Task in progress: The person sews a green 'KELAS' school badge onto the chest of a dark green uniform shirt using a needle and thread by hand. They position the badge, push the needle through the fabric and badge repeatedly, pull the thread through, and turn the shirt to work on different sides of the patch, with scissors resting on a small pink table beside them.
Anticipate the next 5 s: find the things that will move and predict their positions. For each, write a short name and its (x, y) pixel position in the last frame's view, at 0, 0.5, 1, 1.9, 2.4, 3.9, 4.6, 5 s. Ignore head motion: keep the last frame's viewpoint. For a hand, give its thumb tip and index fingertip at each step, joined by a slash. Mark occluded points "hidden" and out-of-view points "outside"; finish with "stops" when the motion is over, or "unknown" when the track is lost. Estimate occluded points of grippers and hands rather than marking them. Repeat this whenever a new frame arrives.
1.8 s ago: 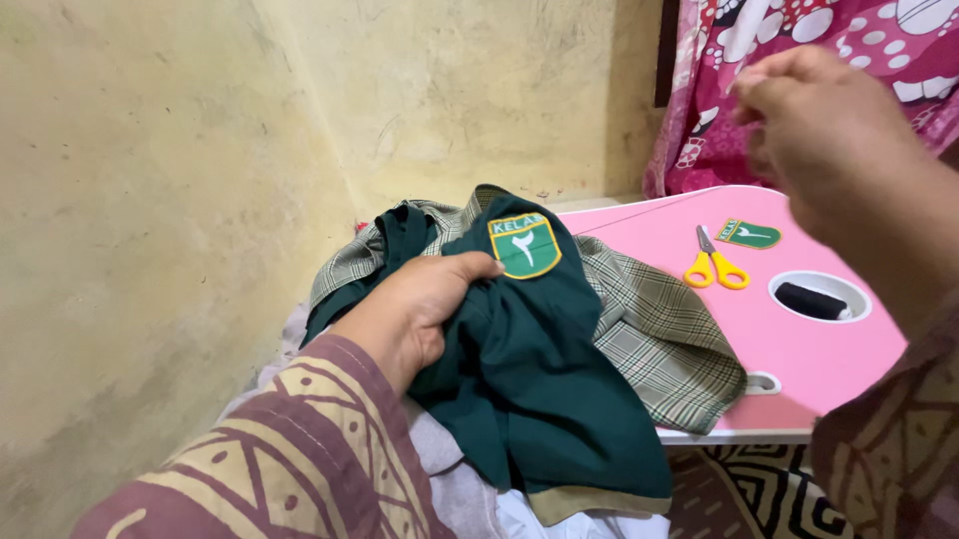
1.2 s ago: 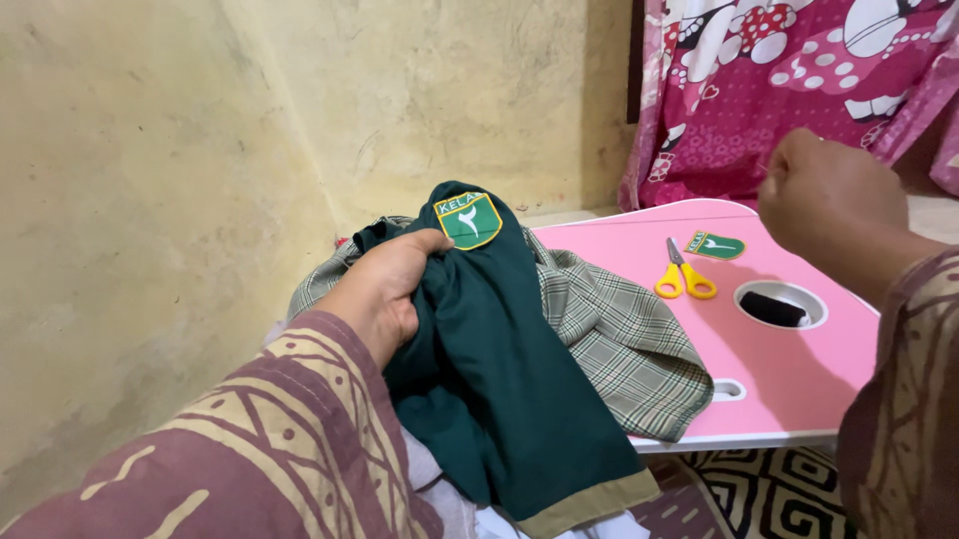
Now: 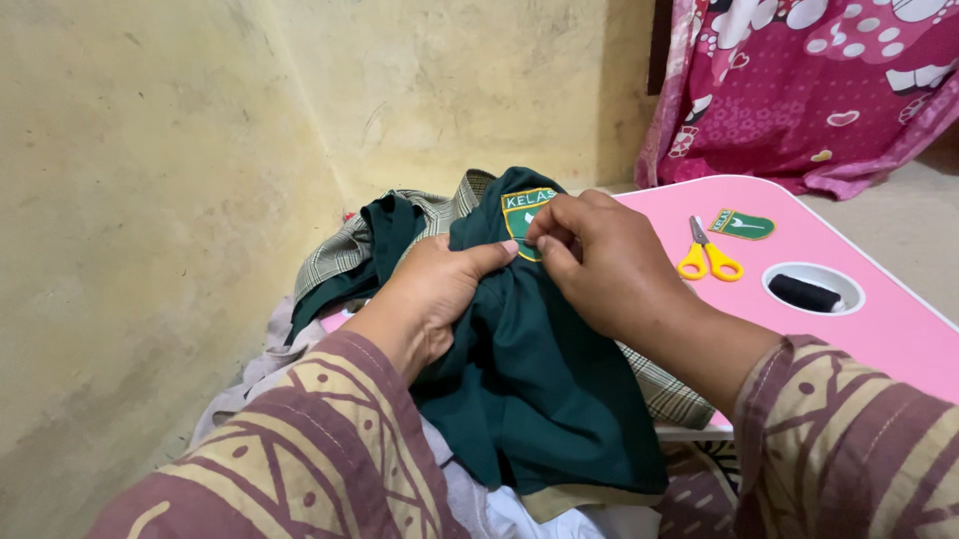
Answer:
dark green and plaid uniform shirt with badge: (517, 344) (515, 348) (514, 345) (519, 350) (530, 352) (542, 344) (544, 335) (541, 337)
sewing needle with black thread: (523, 244) (520, 251) (522, 253) (513, 286) (512, 289) hidden hidden (530, 261)
left hand: (511, 247)/(508, 243) (510, 254)/(515, 246) (512, 257)/(515, 250) (500, 287)/(464, 275) (500, 293)/(472, 297) (511, 294)/(490, 280) (512, 312)/(515, 273) (511, 311)/(517, 279)
right hand: (541, 245)/(540, 235) (540, 253)/(537, 241) (544, 253)/(538, 241) (526, 284)/(526, 273) (515, 283)/(529, 284) (515, 276)/(526, 271) (552, 196)/(536, 233) (538, 260)/(543, 270)

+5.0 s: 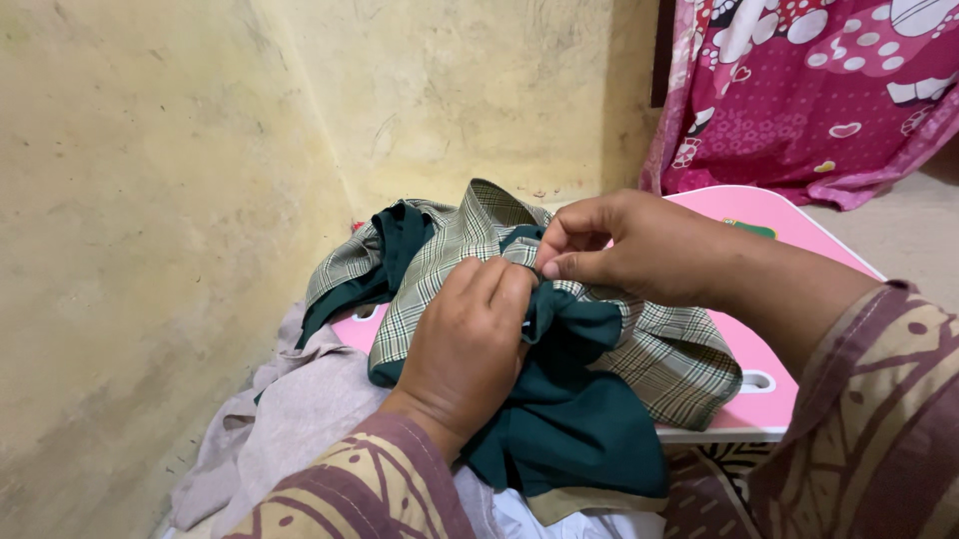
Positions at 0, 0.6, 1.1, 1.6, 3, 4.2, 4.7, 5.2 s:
dark green and plaid uniform shirt with badge: (547, 347) (552, 345) (549, 345) (558, 351) (535, 343) (529, 341) (518, 352) (533, 349)
sewing needle with black thread: (536, 271) (542, 241) (539, 250) (543, 243) (653, 216) (791, 228) hidden hidden
left hand: (517, 321)/(524, 289) (540, 305)/(535, 271) (540, 306)/(540, 264) (541, 293)/(550, 258) (538, 219)/(560, 231) (512, 190)/(547, 207) (543, 230)/(559, 224) (581, 246)/(572, 237)
right hand: (544, 270)/(550, 280) (543, 230)/(543, 254) (551, 250)/(544, 254) (556, 242)/(551, 248) (667, 202)/(648, 212) (798, 245)/(816, 237) (729, 221)/(741, 215) (553, 183)/(553, 195)

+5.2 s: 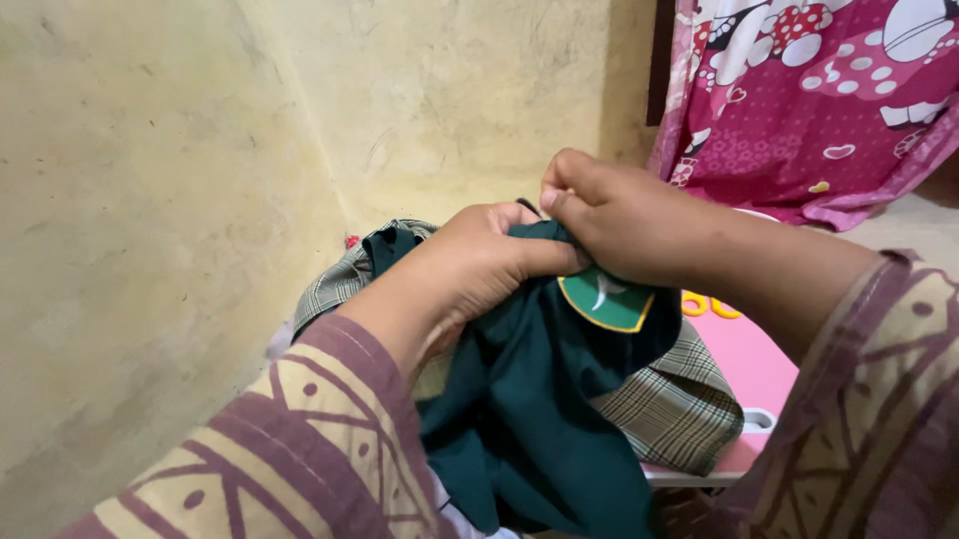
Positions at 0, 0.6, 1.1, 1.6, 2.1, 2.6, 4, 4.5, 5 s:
dark green and plaid uniform shirt with badge: (532, 359) (503, 282) (541, 367) (550, 388) (552, 390) (555, 390) (558, 386) (600, 395) (601, 405)
left hand: (578, 257)/(570, 248) (490, 107)/(530, 131) (562, 237)/(582, 267) (589, 287)/(602, 311) (596, 291)/(610, 311) (611, 291)/(613, 313) (594, 297)/(590, 273) (627, 297)/(631, 299) (626, 322)/(628, 330)
right hand: (551, 195)/(551, 208) (610, 73)/(592, 82) (625, 214)/(629, 225) (657, 267)/(649, 260) (633, 296)/(609, 298) (639, 260)/(615, 265) (665, 250)/(635, 261) (713, 229)/(679, 255) (698, 343)/(663, 321)

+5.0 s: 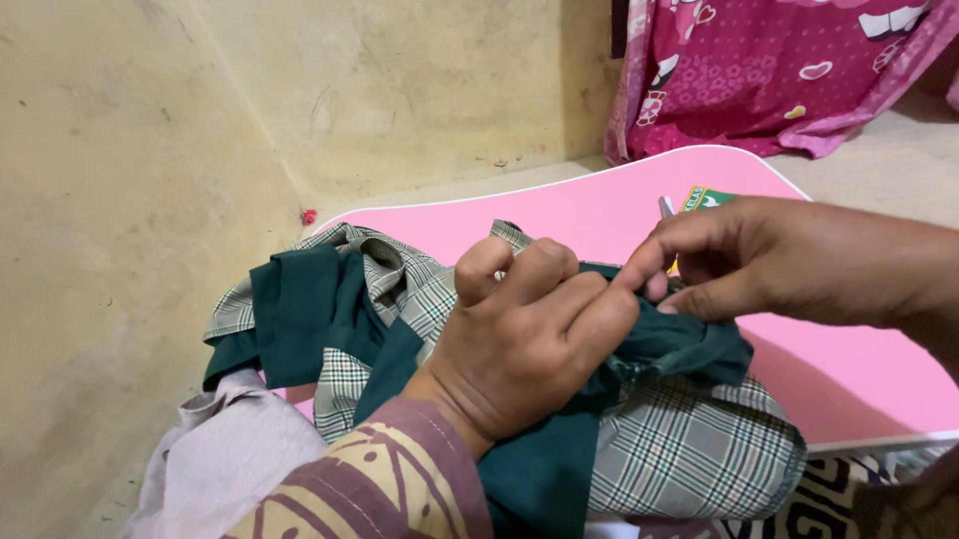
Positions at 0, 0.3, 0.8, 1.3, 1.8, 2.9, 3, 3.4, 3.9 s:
sewing needle with black thread: (637, 299) (636, 301) (652, 248) (675, 197) (628, 276) (625, 296) (623, 298) (616, 309) hidden
left hand: (599, 307)/(602, 317) (600, 315)/(599, 323) (595, 307)/(603, 306) (587, 306)/(595, 305) (578, 305)/(590, 291) (572, 303)/(588, 294) (576, 305)/(591, 293) (578, 310)/(590, 311) (582, 330)/(609, 288)
right hand: (678, 316)/(640, 294) (655, 295)/(655, 307) (657, 244)/(659, 256) (676, 213)/(633, 204) (661, 282)/(651, 268) (668, 291)/(641, 281) (667, 294)/(643, 285) (655, 306)/(630, 297) (651, 279)/(640, 273)

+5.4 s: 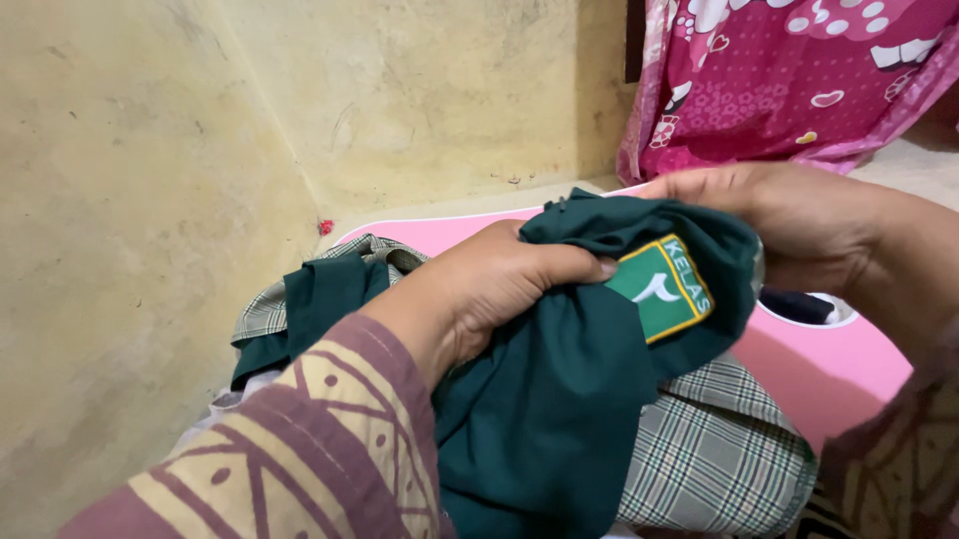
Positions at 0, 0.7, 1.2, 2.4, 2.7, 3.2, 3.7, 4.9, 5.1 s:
left hand: (599, 264)/(617, 255) (635, 256)/(656, 243) (589, 272)/(612, 281) (586, 271)/(605, 278) (585, 270)/(603, 277) (586, 270)/(604, 270) (582, 274)/(600, 271) (566, 264)/(579, 275) (565, 265)/(578, 274)
right hand: (659, 199)/(616, 213) (641, 259)/(608, 262) (660, 258)/(625, 257) (659, 237)/(623, 261) (658, 244)/(623, 261) (653, 238)/(606, 260) (641, 265)/(603, 273) (615, 243)/(605, 227) (585, 274)/(574, 250)

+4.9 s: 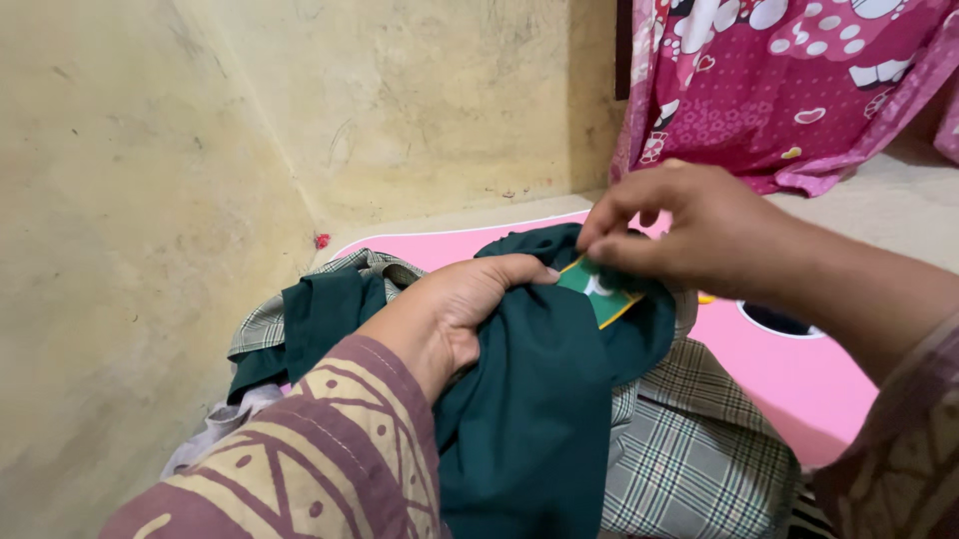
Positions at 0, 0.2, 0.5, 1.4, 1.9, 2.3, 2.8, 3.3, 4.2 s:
dark green and plaid uniform shirt with badge: (532, 382) (534, 381) (534, 375) (544, 371) (554, 376) (546, 376) (538, 364) (529, 356) (537, 368)
sewing needle with black thread: hidden (560, 270) (559, 271) (561, 273) (570, 273) (567, 171) outside (576, 116) (553, 285)
left hand: (553, 275)/(566, 285) (552, 276)/(565, 284) (551, 274)/(564, 285) (556, 280)/(569, 295) (564, 293)/(550, 320) (553, 293)/(561, 312) (542, 288)/(548, 311) (536, 286)/(541, 310) (544, 287)/(551, 315)
right hand: (599, 255)/(590, 239) (570, 284)/(560, 261) (566, 269)/(571, 257) (568, 278)/(570, 265) (574, 263)/(575, 258) (586, 159)/(583, 166) outside outside (566, 281)/(571, 272)

